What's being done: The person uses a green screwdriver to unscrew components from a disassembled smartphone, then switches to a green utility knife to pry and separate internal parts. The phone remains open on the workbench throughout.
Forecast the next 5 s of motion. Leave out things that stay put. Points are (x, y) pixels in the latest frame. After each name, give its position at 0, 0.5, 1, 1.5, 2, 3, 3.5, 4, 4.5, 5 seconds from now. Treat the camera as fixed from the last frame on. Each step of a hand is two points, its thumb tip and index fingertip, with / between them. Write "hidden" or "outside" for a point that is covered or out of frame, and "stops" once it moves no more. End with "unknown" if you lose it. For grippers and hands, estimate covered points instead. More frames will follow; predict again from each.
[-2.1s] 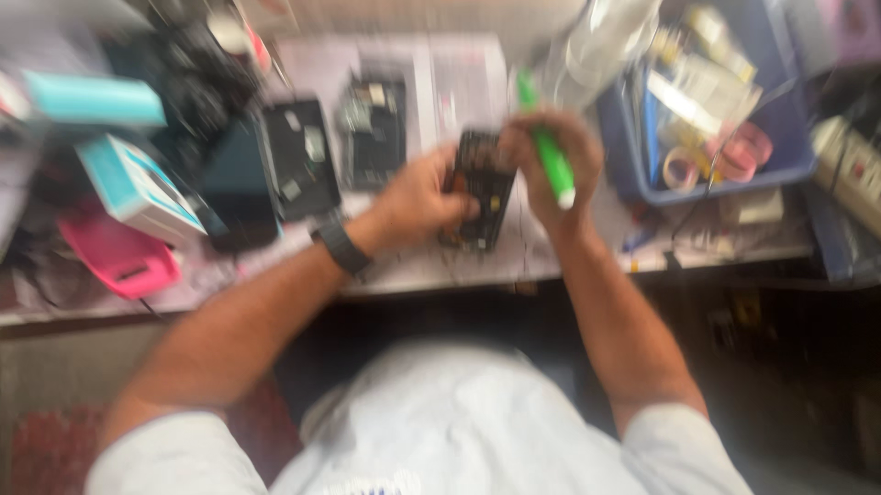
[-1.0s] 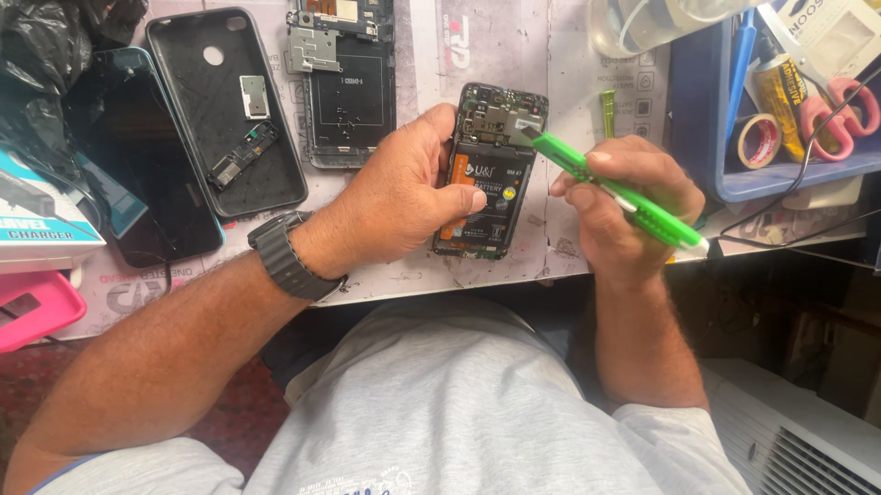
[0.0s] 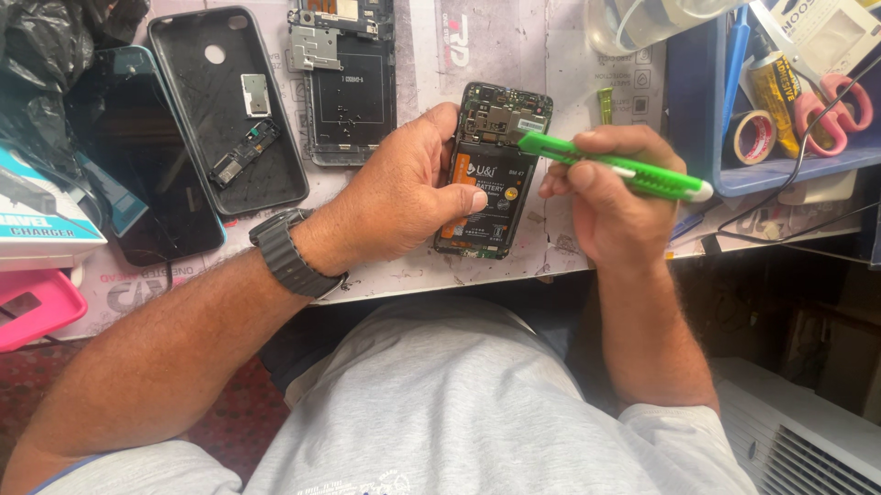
opened smartphone with exposed battery: (493, 170) (490, 171) (493, 174) (497, 195) (495, 195) (494, 195) (489, 196) (486, 201) (492, 203) (496, 192)
green utility knife: (613, 166) (610, 173) (621, 161) (609, 179) (615, 182) (656, 185) (632, 203) (616, 192) (638, 192) (641, 181)
left hand: (485, 199)/(500, 144) (483, 198)/(494, 146) (484, 202)/(499, 149) (481, 220)/(500, 174) (477, 220)/(496, 175) (485, 224)/(516, 161) (476, 221)/(497, 163) (469, 227)/(497, 176) (472, 229)/(508, 172) (482, 216)/(517, 154)
right hand: (587, 169)/(583, 150) (578, 172)/(585, 147) (600, 165)/(596, 148) (576, 187)/(582, 153) (576, 191)/(581, 169) (630, 175)/(631, 157) (599, 173)/(621, 156) (583, 163)/(605, 143) (603, 161)/(630, 143) (612, 155)/(633, 129)

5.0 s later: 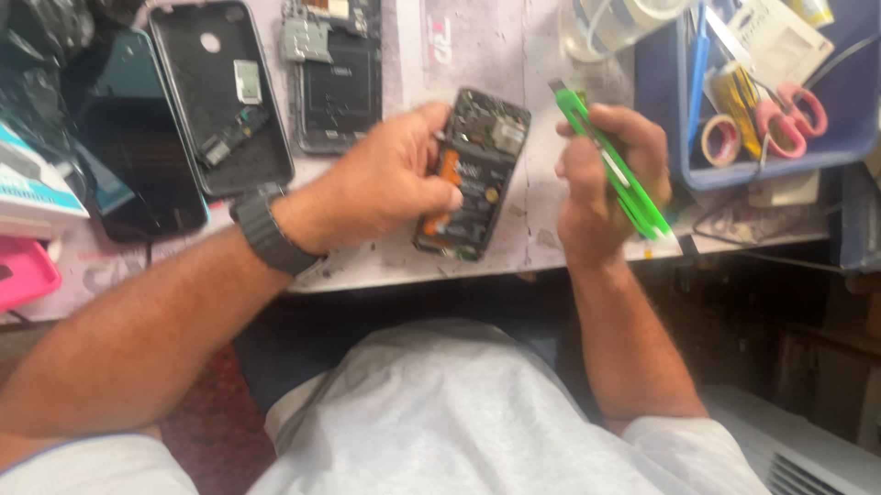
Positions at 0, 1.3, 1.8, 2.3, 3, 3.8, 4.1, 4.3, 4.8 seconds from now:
green utility knife: (613, 165) (565, 151) (597, 179) (595, 179) (592, 174) (596, 184) (586, 179) (584, 183) (580, 193)
left hand: (458, 198)/(493, 138) (459, 191)/(483, 132) (448, 202)/(485, 148) (448, 206)/(484, 152) (448, 208)/(487, 149) (438, 196)/(479, 146) (438, 196)/(482, 145) (447, 189)/(480, 147) (462, 156)/(479, 151)
right hand: (584, 140)/(603, 114) (517, 131)/(561, 97) (552, 153)/(589, 129) (552, 158)/(589, 128) (542, 157)/(588, 120) (547, 177)/(549, 149) (531, 171)/(540, 145) (530, 179)/(538, 153) (529, 191)/(535, 171)

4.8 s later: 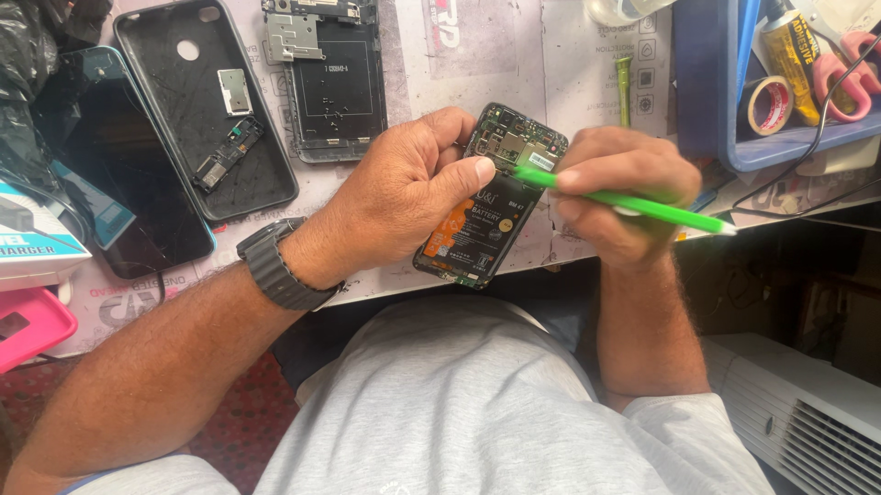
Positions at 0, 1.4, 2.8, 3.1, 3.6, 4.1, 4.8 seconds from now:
opened smartphone with exposed battery: (491, 195) (489, 189) (497, 192) (511, 202) (513, 209) (490, 224) (485, 231)
green utility knife: (621, 199) (686, 193) (702, 172) (708, 171) (751, 173) (733, 114) (720, 113)
left hand: (489, 166)/(505, 153) (475, 167)/(497, 142) (479, 186)/(500, 146) (488, 203)/(513, 164) (486, 224)/(520, 162) (476, 225)/(522, 163) (480, 236)/(510, 195)
right hand: (563, 196)/(570, 177) (640, 171)/(656, 149) (634, 171)/(654, 143) (654, 184)/(654, 144) (667, 181)/(678, 135) (621, 152)/(614, 109) (618, 157)/(611, 127)

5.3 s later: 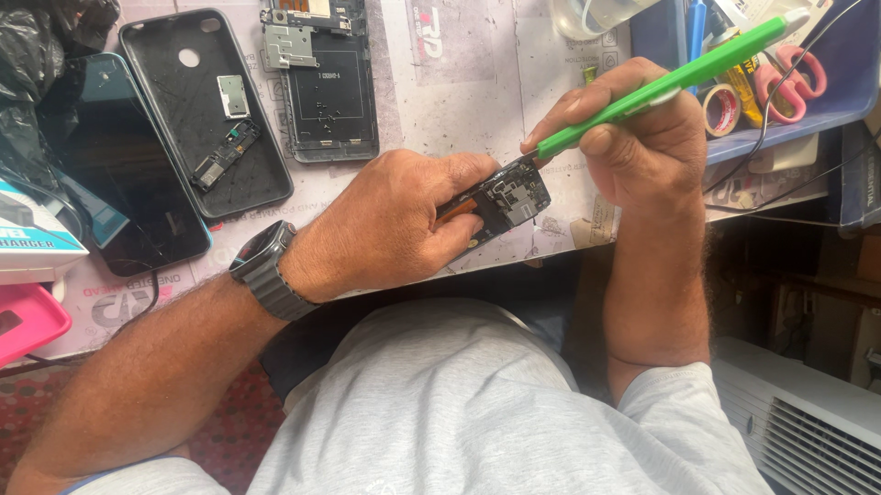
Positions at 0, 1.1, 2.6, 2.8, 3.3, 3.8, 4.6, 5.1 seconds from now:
opened smartphone with exposed battery: (478, 216) (478, 217) (484, 222) (487, 229) (487, 236) (491, 227) (498, 226) (492, 214)
green utility knife: (665, 87) (597, 77) (594, 96) (596, 105) (591, 118) (616, 121) (724, 135) (722, 134)
left hand: (473, 220)/(499, 182) (474, 218)/(496, 179) (476, 224)/(501, 183) (473, 227)/(503, 185) (471, 237)/(496, 193) (469, 235)/(496, 193) (469, 235)/(488, 198) (460, 225)/(482, 175)
right hand: (600, 138)/(585, 110) (578, 105)/(561, 115) (587, 122)/(565, 131) (585, 126)/(565, 136) (584, 140)/(560, 140) (596, 147)/(574, 133) (680, 174)/(656, 147) (675, 175)/(652, 151)

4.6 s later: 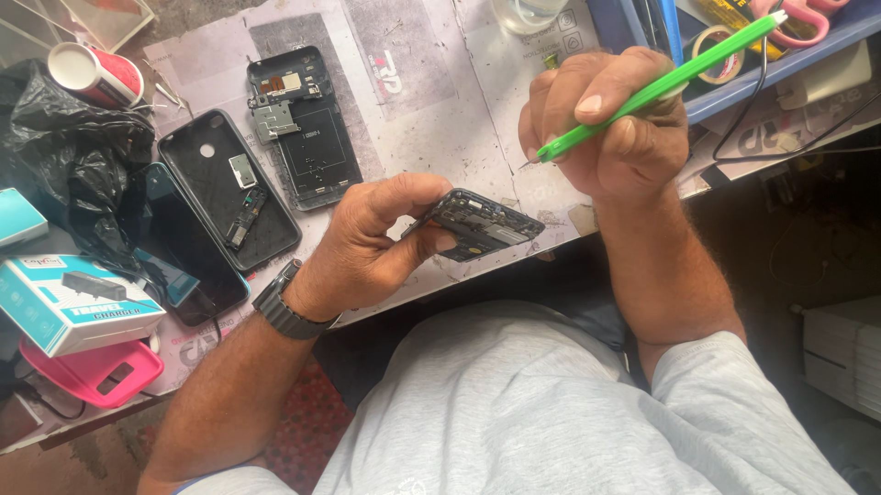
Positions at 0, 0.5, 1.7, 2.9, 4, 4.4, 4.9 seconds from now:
opened smartphone with exposed battery: (478, 227) (472, 216) (457, 193) (444, 185) (435, 207) (459, 219) (457, 211)
green utility knife: (658, 88) (658, 87) (632, 82) (629, 165) (624, 148) (613, 106) (600, 78)
left hand: (454, 240)/(460, 203) (447, 232)/(448, 183) (439, 209)/(435, 163) (424, 187)/(421, 130) (417, 191)/(435, 139) (448, 222)/(470, 171) (455, 217)/(464, 191)
right hand: (627, 139)/(589, 119) (623, 140)/(589, 124) (561, 122)/(552, 96) (569, 157)/(575, 129) (555, 151)/(567, 119) (536, 151)/(533, 116) (528, 149)/(525, 121)

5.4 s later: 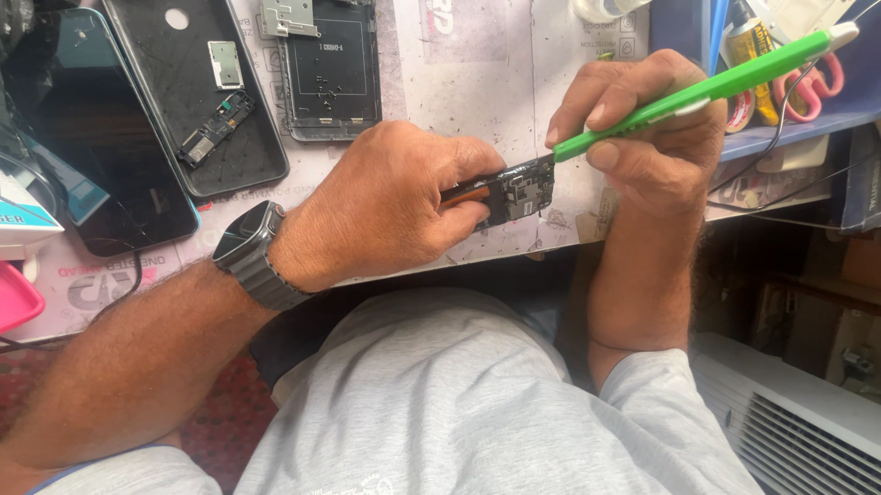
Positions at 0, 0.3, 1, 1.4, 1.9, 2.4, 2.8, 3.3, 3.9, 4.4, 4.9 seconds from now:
opened smartphone with exposed battery: (485, 198) (486, 198) (495, 212) (487, 217) (488, 216) (487, 214) (486, 216) (477, 212) stops
green utility knife: (699, 94) (695, 93) (697, 97) (702, 101) (722, 88) (708, 92) (706, 100) (692, 125) (683, 96) (668, 85) (649, 80)
left hand: (478, 205)/(499, 178) (477, 205)/(500, 182) (486, 217)/(496, 201) (478, 210)/(503, 186) (481, 212)/(508, 184) (482, 211)/(505, 183) (481, 213)/(504, 186) (477, 199)/(497, 175) stops
right hand: (600, 145)/(611, 116) (598, 145)/(607, 116) (604, 158)/(611, 131) (620, 155)/(626, 127) (627, 134)/(645, 108) (613, 144)/(619, 115) (602, 152)/(617, 125) (580, 158)/(599, 132) (585, 147)/(598, 117) (578, 138)/(591, 114) (579, 136)/(587, 123)

